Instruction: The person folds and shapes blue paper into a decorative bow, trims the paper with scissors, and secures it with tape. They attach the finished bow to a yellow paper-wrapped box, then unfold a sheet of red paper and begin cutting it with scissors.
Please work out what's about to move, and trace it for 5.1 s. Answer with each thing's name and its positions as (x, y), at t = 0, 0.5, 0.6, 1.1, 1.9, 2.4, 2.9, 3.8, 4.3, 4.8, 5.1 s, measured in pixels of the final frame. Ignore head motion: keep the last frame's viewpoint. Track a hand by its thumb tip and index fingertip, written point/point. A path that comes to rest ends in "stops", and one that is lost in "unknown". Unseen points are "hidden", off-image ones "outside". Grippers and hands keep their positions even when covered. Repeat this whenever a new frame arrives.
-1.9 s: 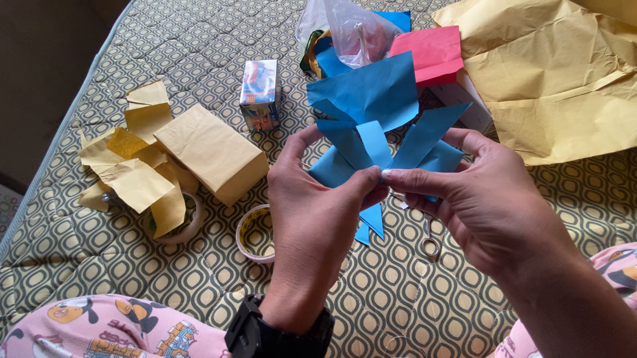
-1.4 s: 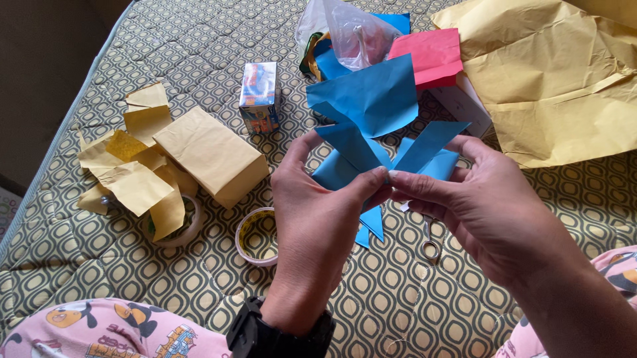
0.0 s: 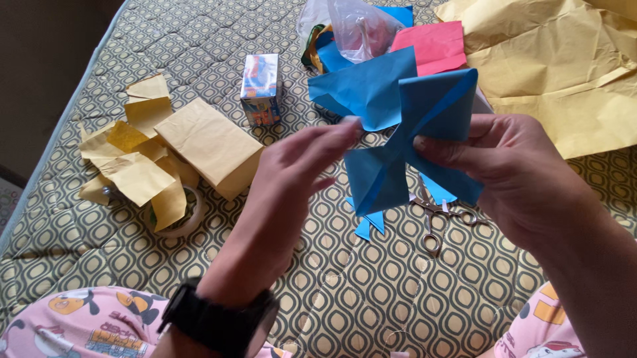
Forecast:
blue paper bow: (403, 147) (374, 146) (376, 147) (394, 156) (392, 156) (390, 157) (398, 140) (386, 127) (372, 142) (359, 143) (359, 142)
left hand: (344, 127)/(361, 125) (357, 131)/(366, 143) (357, 137)/(367, 145) (374, 148)/(381, 155) (373, 151)/(380, 158) (368, 152)/(377, 155) (386, 147)/(383, 146) (307, 148)/(319, 158) (354, 126)/(365, 132) (339, 134)/(351, 117) (335, 140)/(357, 124)
right hand: (430, 143)/(416, 133) (441, 149)/(410, 135) (440, 157)/(418, 149) (418, 149)/(403, 152) (416, 146)/(394, 156) (418, 152)/(407, 153) (419, 146)/(414, 150) (409, 149)/(417, 137) (382, 174)/(383, 162) (371, 184)/(370, 168) (379, 164)/(379, 151)

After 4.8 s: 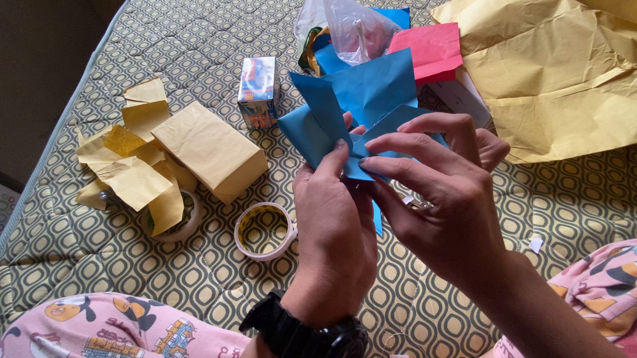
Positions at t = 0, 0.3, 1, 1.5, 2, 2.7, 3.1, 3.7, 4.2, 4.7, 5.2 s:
blue paper bow: (356, 145) (357, 144) (365, 146) (376, 164) (363, 176) (346, 161) (344, 143) (341, 135) stops
metal scissors: (428, 212) (428, 212) (428, 212) (428, 212) (428, 212) (438, 238) (449, 241) (379, 175) (375, 176) stops
left hand: (336, 137)/(348, 119) (333, 142)/(355, 126) (353, 157)/(366, 155) (376, 166)/(381, 166) (360, 173)/(359, 177) (345, 170)/(338, 179) (336, 158)/(338, 163) (336, 143)/(342, 148) (337, 140)/(338, 147) (338, 142)/(343, 147) (339, 139)/(344, 143)
right hand: (369, 187)/(368, 170) (376, 166)/(377, 153) (375, 161)/(390, 157) (385, 163)/(388, 167) (413, 155)/(403, 175) (453, 264)/(461, 253) (466, 252)/(467, 256) (389, 240)/(420, 218) (390, 237)/(420, 213) (379, 233)/(411, 217) (391, 219)/(400, 208)

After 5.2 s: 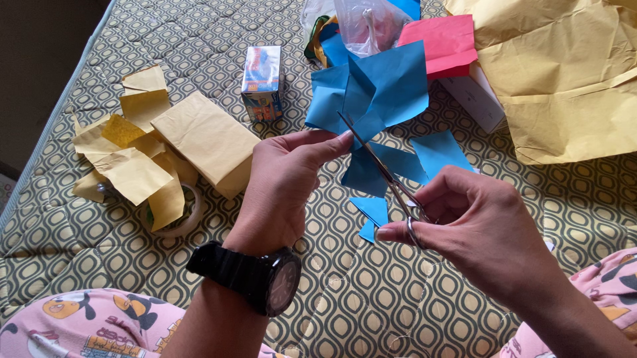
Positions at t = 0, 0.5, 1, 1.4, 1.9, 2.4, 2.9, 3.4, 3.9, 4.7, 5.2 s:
blue paper bow: (358, 135) (358, 136) (350, 187) (351, 199) stops
metal scissors: (390, 179) (395, 178) (431, 207) (427, 207) (426, 208) (430, 214) (451, 221) (389, 225) (384, 221) (442, 215) (445, 250)
white tape roll: (261, 223) (261, 223) (261, 223) (261, 223) (266, 224) (297, 231) (308, 233) (319, 241) (319, 237) (308, 225) (311, 230)
small piece of white tape: hidden hidden hidden hidden hidden hidden hidden hidden hidden (332, 184) (344, 202)
left hand: (347, 134)/(351, 139) (350, 136)/(351, 141) (342, 185)/(341, 191) (341, 195)/(331, 211) (285, 244)/(293, 204) (314, 225)/(313, 192) (326, 221)/(319, 176) (343, 230)/(346, 179) (341, 228)/(343, 177) (308, 240)/(336, 183) (319, 244)/(339, 198)
right hand: (398, 219)/(407, 207) (410, 215)/(414, 214) (423, 241)/(455, 232) (427, 236)/(451, 223) (423, 242)/(456, 214) (439, 246)/(454, 229) (451, 247)/(453, 222) (413, 269)/(415, 242) (416, 260)/(417, 239) (432, 225)/(437, 201) (351, 211)/(349, 201)

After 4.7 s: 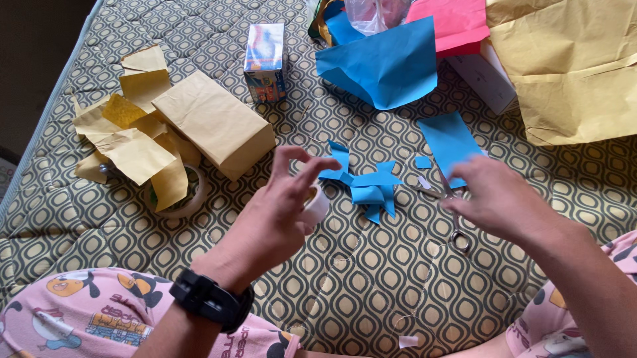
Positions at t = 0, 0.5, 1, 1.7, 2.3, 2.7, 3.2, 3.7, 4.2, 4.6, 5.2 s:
blue paper bow: (358, 183) (358, 183) (358, 183) (359, 187) (359, 192) (358, 192) (356, 192) (351, 189) (351, 181) (364, 127) (389, 120)
metal scissors: (448, 199) (455, 228) stops
white tape roll: (313, 206) (315, 211) (310, 204) (263, 208) stops
small piece of white tape: (336, 167) (348, 185) (344, 182) (355, 174) (353, 188) (351, 189) (350, 192) (351, 177) (352, 156) (354, 130) (376, 119)
left hand: (312, 223)/(341, 165) (323, 227)/(343, 180) (312, 226)/(342, 171) (340, 195)/(341, 181) (338, 193)/(342, 190) (337, 195)/(342, 193) (337, 195)/(342, 193) (350, 195)/(337, 198) (350, 178)/(323, 183) (348, 129)/(309, 117) (364, 116)/(323, 77)
right hand: (436, 210)/(442, 186) (355, 195)/(354, 184) (356, 191)/(354, 185) (360, 170)/(363, 173) (359, 188)/(360, 184) (356, 190)/(359, 186) (353, 195)/(363, 191) (353, 195)/(372, 182) (348, 183)/(354, 174) (379, 120)/(395, 94) (385, 134)/(384, 106)

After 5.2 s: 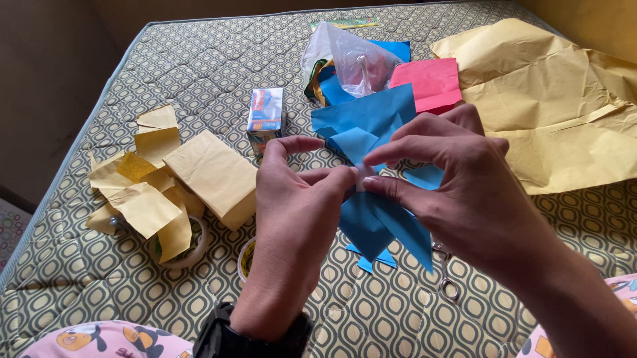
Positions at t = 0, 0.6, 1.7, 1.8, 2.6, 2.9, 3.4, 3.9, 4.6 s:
blue paper bow: (368, 189) (370, 197) (373, 189) (374, 188) (375, 179) (378, 187) (381, 203) (390, 205) (395, 207)
small piece of white tape: (363, 176) (368, 188) (368, 180) (369, 180) (370, 172) (374, 180) (374, 195) (384, 197) (390, 200)
left hand: (352, 174)/(316, 138) (347, 176)/(320, 137) (350, 179)/(314, 133) (349, 180)/(314, 131) (348, 178)/(312, 134) (364, 184)/(314, 155) (362, 195)/(321, 164) (371, 194)/(331, 154) (375, 193)/(338, 153)
right hand: (371, 190)/(370, 165) (364, 200)/(365, 185) (373, 192)/(368, 181) (377, 190)/(373, 178) (376, 199)/(381, 184) (396, 181)/(394, 182) (385, 203)/(384, 181) (393, 205)/(393, 183) (398, 201)/(399, 187)

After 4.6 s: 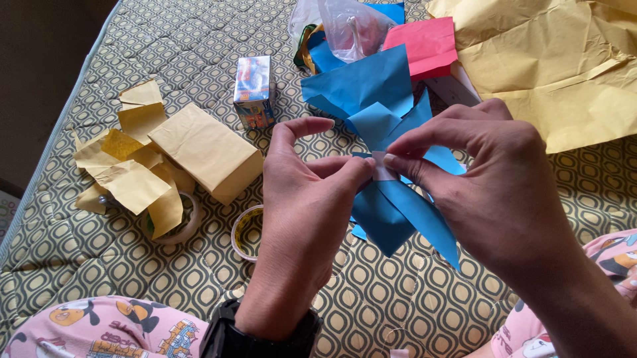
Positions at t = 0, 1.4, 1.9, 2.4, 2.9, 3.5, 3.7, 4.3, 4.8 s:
blue paper bow: (388, 173) (398, 174) (399, 173) (403, 169) (389, 170) (385, 165) (389, 166) stops
small piece of white tape: (383, 166) (394, 169) (396, 169) (399, 162) (380, 164) (379, 156) (384, 157) stops
left hand: (367, 159)/(328, 121) (375, 156)/(335, 115) (374, 154)/(337, 123) (379, 147)/(337, 117) (367, 158)/(316, 131) (362, 163)/(313, 127) (367, 161)/(316, 123) stops
right hand: (391, 167)/(392, 151) (396, 172)/(396, 148) (394, 171)/(410, 142) (431, 141)/(453, 87) (437, 118)/(448, 86) (394, 174)/(390, 152) (396, 163)/(394, 136) (396, 165)/(396, 142) (397, 165)/(400, 136)

